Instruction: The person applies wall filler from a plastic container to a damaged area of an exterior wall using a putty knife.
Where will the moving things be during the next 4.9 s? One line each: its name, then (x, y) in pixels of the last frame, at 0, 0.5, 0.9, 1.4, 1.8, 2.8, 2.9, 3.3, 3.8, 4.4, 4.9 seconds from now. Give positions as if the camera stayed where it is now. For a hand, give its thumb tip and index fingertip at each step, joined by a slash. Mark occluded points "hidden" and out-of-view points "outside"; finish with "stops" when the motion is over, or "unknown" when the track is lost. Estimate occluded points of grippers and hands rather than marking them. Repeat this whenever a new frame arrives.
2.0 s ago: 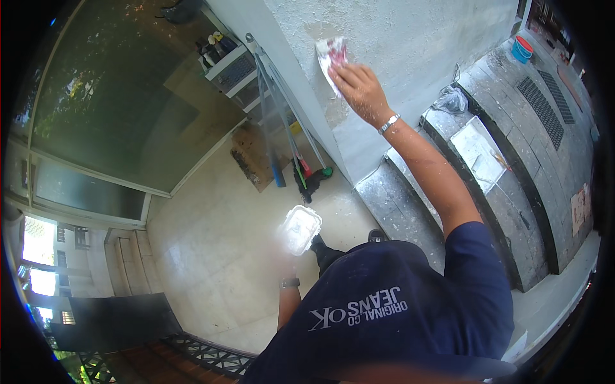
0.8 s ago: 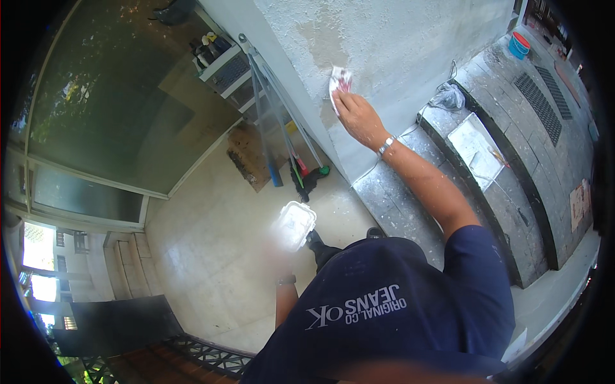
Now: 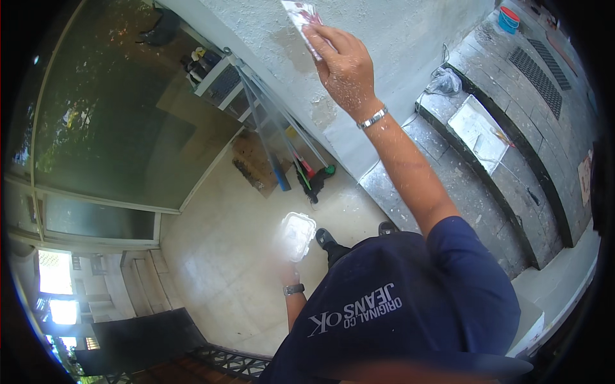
red putty knife smeared with white filler: (307, 24) (338, 73) (299, 73) (325, 102) (292, 82) (311, 100) (303, 78) (323, 42) (338, 135) (300, 67) (350, 142)
plastic container of white filler: (296, 236) (302, 237) (301, 239) (302, 239) (303, 241) (304, 240) (305, 233) (300, 229) (300, 242) (309, 242) (305, 249)
left hand: (282, 252)/(279, 242) (282, 249)/(281, 240) (279, 251)/(280, 243) (283, 251)/(283, 243) (282, 252)/(284, 245) (282, 251)/(286, 243) (281, 245)/(285, 237) (278, 241)/(282, 234) (280, 254)/(282, 246) (288, 254)/(290, 246) (287, 260)/(288, 252)
right hand: (316, 56)/(309, 38) (341, 94)/(338, 81) (306, 89)/(303, 75) (344, 118)/(332, 110) (302, 95)/(299, 83) (325, 91)/(324, 92) (314, 62)/(314, 65) (333, 75)/(327, 58) (351, 128)/(347, 129) (324, 96)/(311, 84) (352, 142)/(350, 139)

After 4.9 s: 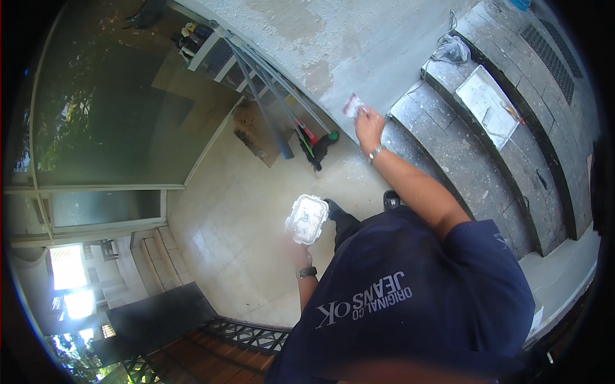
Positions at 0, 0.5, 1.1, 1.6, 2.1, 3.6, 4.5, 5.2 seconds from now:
red putty knife smeared with white filler: (355, 108) (357, 84) (358, 53) outside outside (361, 260) (365, 263) (367, 220)
plastic container of white filler: (307, 219) (313, 216) (316, 237) (335, 253) (340, 278) (354, 266) (353, 259) (358, 246)
left hand: (288, 231)/(289, 222) (292, 229)/(294, 219) (302, 254)/(299, 245) (325, 265)/(321, 255) (333, 298)/(331, 290) (335, 280)/(331, 271) (340, 276)/(333, 271) (340, 258)/(335, 249)
right hand: (356, 108)/(354, 105) outside (372, 74)/(361, 62) outside outside (375, 249)/(366, 248) (368, 254)/(366, 253) (384, 212)/(374, 211)

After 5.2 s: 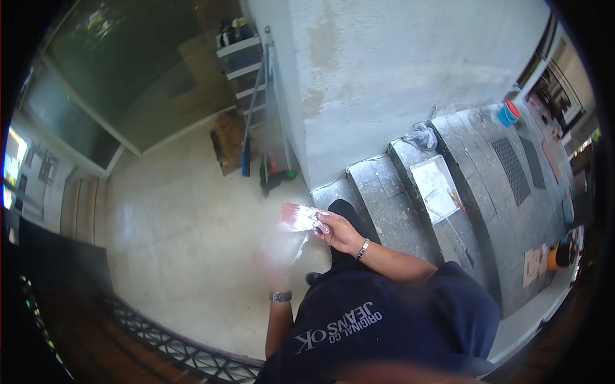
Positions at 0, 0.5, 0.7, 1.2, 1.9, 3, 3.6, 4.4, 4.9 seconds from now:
red putty knife smeared with white filler: (304, 218) (338, 182) (351, 153) (386, 69) hidden outside outside outside outside
plastic container of white filler: (285, 245) (300, 221) (291, 225) (267, 233) (262, 230) (291, 217) (317, 202) (309, 180) (302, 165)
left hand: (266, 249)/(264, 241) (274, 227)/(276, 221) (267, 231)/(268, 225) (245, 241)/(246, 236) (243, 242)/(243, 238) (271, 230)/(268, 227) (293, 217)/(287, 212) (285, 194)/(282, 190) (276, 173)/(274, 170)
right hand: (320, 215)/(312, 213) (356, 191)/(348, 188) (366, 163)/(360, 157) (392, 82)/(391, 76) outside outside outside outside outside

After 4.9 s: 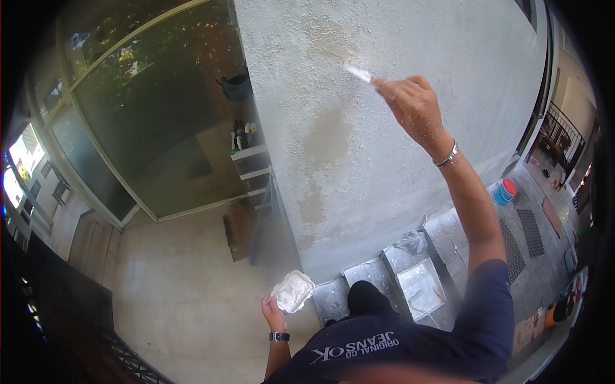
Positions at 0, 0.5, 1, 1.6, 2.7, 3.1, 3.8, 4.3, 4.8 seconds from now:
red putty knife smeared with white filler: (363, 76) (294, 72) (320, 94) (300, 74) (298, 70) (323, 57) (286, 84) (319, 78) (348, 50)
plastic container of white filler: (293, 292) (292, 292) (294, 291) (296, 297) (298, 302) stops
left hand: (272, 298)/(272, 293) (271, 297)/(271, 292) (273, 296)/(273, 291) (276, 302)/(275, 297) (279, 308)/(277, 303) (280, 307)/(278, 303) (278, 309)/(277, 304) stops
right hand: (382, 88)/(376, 80) (304, 78)/(304, 67) (330, 112)/(322, 105) (305, 76)/(303, 69) (305, 79)/(306, 69) (327, 78)/(323, 74) (284, 90)/(290, 94) (323, 102)/(315, 96) (340, 62)/(342, 59)

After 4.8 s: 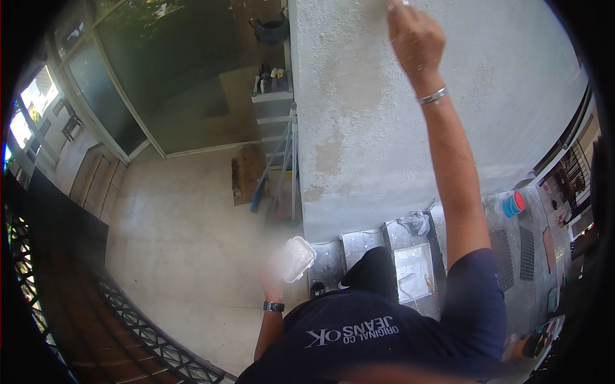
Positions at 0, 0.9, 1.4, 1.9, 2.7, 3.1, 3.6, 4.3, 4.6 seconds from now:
red putty knife smeared with white filler: (401, 3) hidden hidden outside (328, 212) (321, 239) (323, 265) (330, 244) (329, 248)
plastic container of white filler: (293, 259) (299, 260) (315, 271) (316, 272) (289, 249) (294, 253) (292, 251) (298, 253) (300, 255)
left hand: (270, 265)/(269, 259) (280, 264)/(276, 259) (300, 272)/(298, 266) (301, 274)/(297, 268) (263, 253)/(263, 244) (266, 254)/(267, 246) (260, 250)/(266, 247) (278, 255)/(272, 246) (281, 254)/(275, 245)

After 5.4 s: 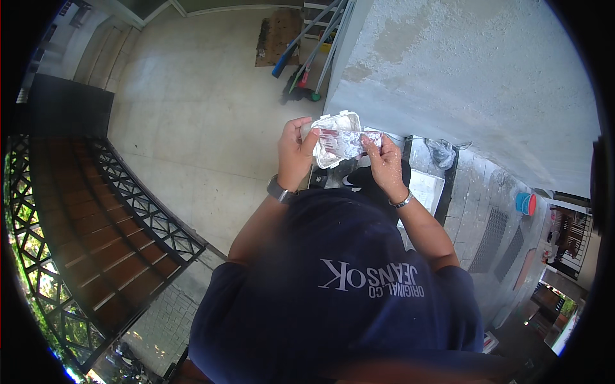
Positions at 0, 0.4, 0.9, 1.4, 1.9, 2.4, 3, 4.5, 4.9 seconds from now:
red putty knife smeared with white filler: (347, 143) (343, 138) (401, 108) hidden hidden hidden hidden hidden hidden
plastic container of white filler: (337, 138) (331, 125) (344, 125) (327, 115) (313, 119) (326, 125) (334, 128) (333, 137) (332, 135)
left hand: (314, 131)/(308, 120) (312, 126)/(304, 115) (313, 119)/(313, 110) (297, 114)/(299, 108) (282, 119)/(284, 114) (296, 123)/(296, 119) (304, 124)/(306, 121) (303, 132)/(305, 128) (303, 131)/(304, 127)
right hand: (364, 139)/(362, 139) (361, 136)/(355, 136) (420, 125)/(412, 114) unknown

